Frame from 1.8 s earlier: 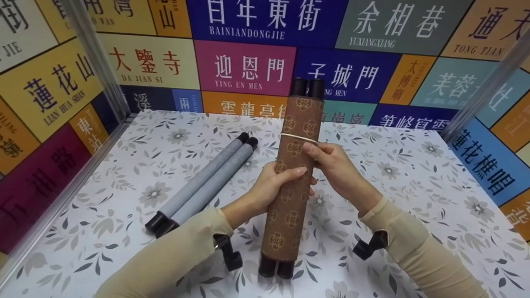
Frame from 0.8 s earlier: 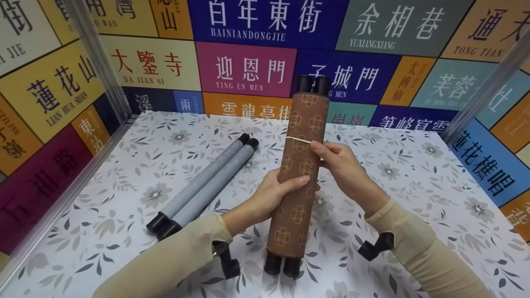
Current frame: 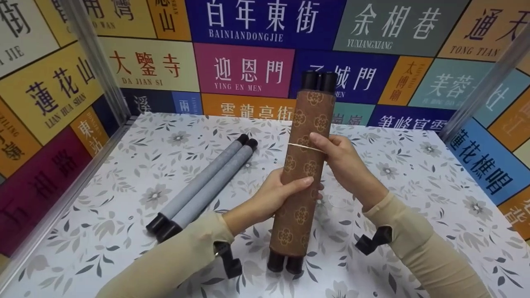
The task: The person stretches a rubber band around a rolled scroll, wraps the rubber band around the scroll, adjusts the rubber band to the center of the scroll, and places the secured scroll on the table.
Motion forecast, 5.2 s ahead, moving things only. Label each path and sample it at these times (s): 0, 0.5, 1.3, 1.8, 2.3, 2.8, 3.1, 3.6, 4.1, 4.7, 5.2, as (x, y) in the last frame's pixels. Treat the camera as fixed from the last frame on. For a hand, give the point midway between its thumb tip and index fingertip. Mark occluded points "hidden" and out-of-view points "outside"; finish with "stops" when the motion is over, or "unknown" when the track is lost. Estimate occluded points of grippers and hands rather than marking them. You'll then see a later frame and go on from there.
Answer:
brown patterned scroll: (303, 169) (302, 162) (308, 161) (303, 165) (302, 165) (302, 165) (301, 167) (309, 163) (296, 180) (286, 180) (286, 180)
white rubber band: (306, 147) (304, 144) (313, 143) (304, 151) (301, 152) (299, 155) (300, 161) (307, 156) (296, 171) (283, 170) (284, 170)
left hand: (317, 171) (318, 175) (315, 167) (310, 172) (315, 174) (314, 176) (315, 177) (311, 171) (298, 183) (286, 181) (283, 178)
right hand: (312, 137) (305, 150) (311, 146) (314, 139) (311, 158) (308, 154) (310, 162) (319, 152) (308, 169) (297, 168) (295, 169)

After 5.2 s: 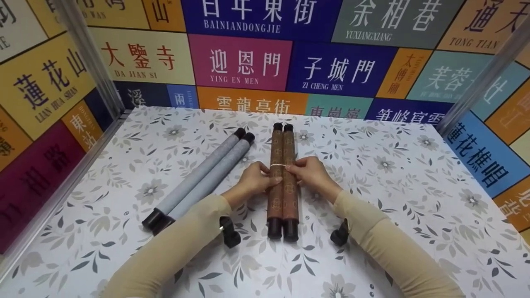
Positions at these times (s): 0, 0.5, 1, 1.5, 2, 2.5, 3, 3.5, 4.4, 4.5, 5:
white rubber band: hidden hidden hidden (335, 175) (324, 183) (321, 190) (315, 196) (319, 195) (326, 176) (318, 173) (308, 181)
left hand: (280, 172) (282, 170) (305, 179) (311, 182) (310, 186) (309, 186) (310, 191) (304, 180) (307, 198) (309, 200) (311, 209)
right hand: (293, 163) (323, 162) (345, 181) (338, 177) (331, 180) (330, 181) (325, 180) (327, 188) (310, 173) (311, 169) (304, 165)

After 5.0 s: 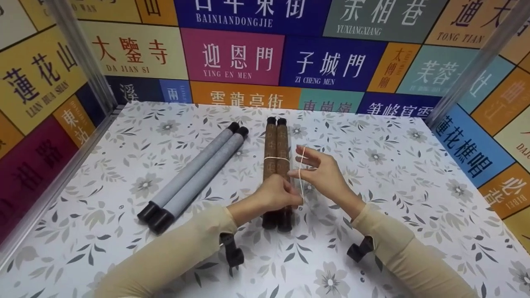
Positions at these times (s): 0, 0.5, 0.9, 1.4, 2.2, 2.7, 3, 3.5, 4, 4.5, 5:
light blue scroll: (200, 170) (200, 170) (200, 170) (201, 166) (232, 156) (238, 161) (239, 162) (247, 161) (251, 175) (255, 176) (248, 176)
white rubber band: (301, 172) (301, 172) (304, 179) (308, 181) (307, 141) (303, 148) (304, 143) (310, 134) (310, 160) (315, 157) (312, 151)
left hand: (304, 199) (293, 200) (245, 161) (223, 157) (253, 148) (263, 154) (265, 154) (268, 156) (277, 169) stops
right hand: (297, 157) (298, 171) (305, 181) (311, 183) (308, 143) (301, 147) (300, 145) (301, 130) (299, 156) (309, 156) (305, 147)

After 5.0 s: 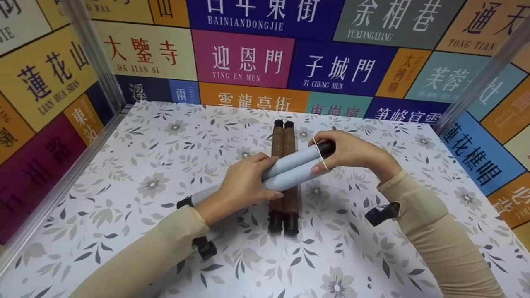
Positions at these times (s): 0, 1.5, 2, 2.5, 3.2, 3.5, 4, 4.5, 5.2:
light blue scroll: (258, 180) (256, 174) (255, 168) (258, 170) (261, 169) (260, 168) (258, 167) (251, 174) (247, 177)
white rubber band: (321, 156) (313, 155) (295, 148) (288, 161) (308, 150) (312, 150) (314, 149) (301, 166) (301, 174)
left hand: (286, 171) (286, 166) (282, 149) (288, 144) (290, 147) (289, 147) (284, 147) (280, 165) (278, 170)
right hand: (315, 151) (322, 131) (301, 170) (293, 187) (334, 146) (339, 134) (341, 130) (330, 133) (321, 149)

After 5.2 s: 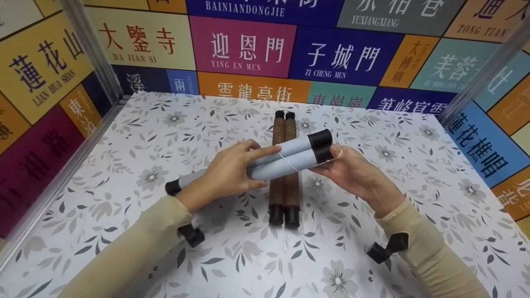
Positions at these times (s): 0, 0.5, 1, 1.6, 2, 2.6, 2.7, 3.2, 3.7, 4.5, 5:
light blue scroll: (248, 170) (247, 176) (252, 176) (260, 170) (259, 158) (281, 150) (284, 150) (288, 152) (286, 145) (287, 147) (286, 151)
white rubber band: (302, 166) (309, 179) (309, 177) (297, 166) (293, 120) (293, 102) (293, 99) (284, 104) (288, 97) (288, 104) (291, 119)
left hand: (279, 162) (282, 174) (288, 182) (287, 167) (290, 130) (298, 112) (296, 107) (287, 104) (285, 86) (291, 122) (293, 125)
right hand: (323, 141) (320, 149) (308, 163) (318, 151) (314, 130) (308, 99) (308, 97) (298, 121) (295, 135) (303, 125) (304, 120)

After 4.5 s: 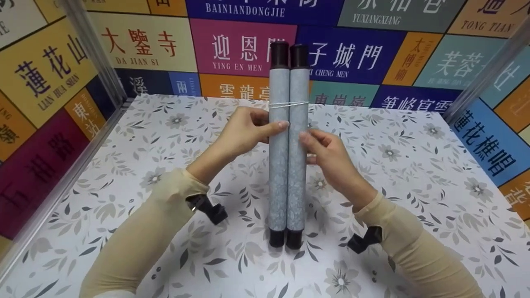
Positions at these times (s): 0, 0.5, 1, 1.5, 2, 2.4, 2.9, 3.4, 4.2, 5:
light blue scroll: (288, 147) (286, 151) (299, 146) (296, 144) (300, 133) (306, 134) (303, 125) (300, 126) (300, 133) (318, 152)
white rubber band: (288, 104) (292, 120) (303, 108) (301, 119) (298, 112) (307, 120) (302, 116) (298, 123) (297, 136) (316, 146)
left hand: (292, 123) (293, 126) (302, 142) (301, 143) (301, 147) (303, 149) (302, 148) (299, 156) (299, 155) (318, 170)
right hand: (304, 126) (305, 121) (315, 102) (314, 108) (310, 111) (317, 105) (308, 121) (311, 122) (309, 137) (329, 135)

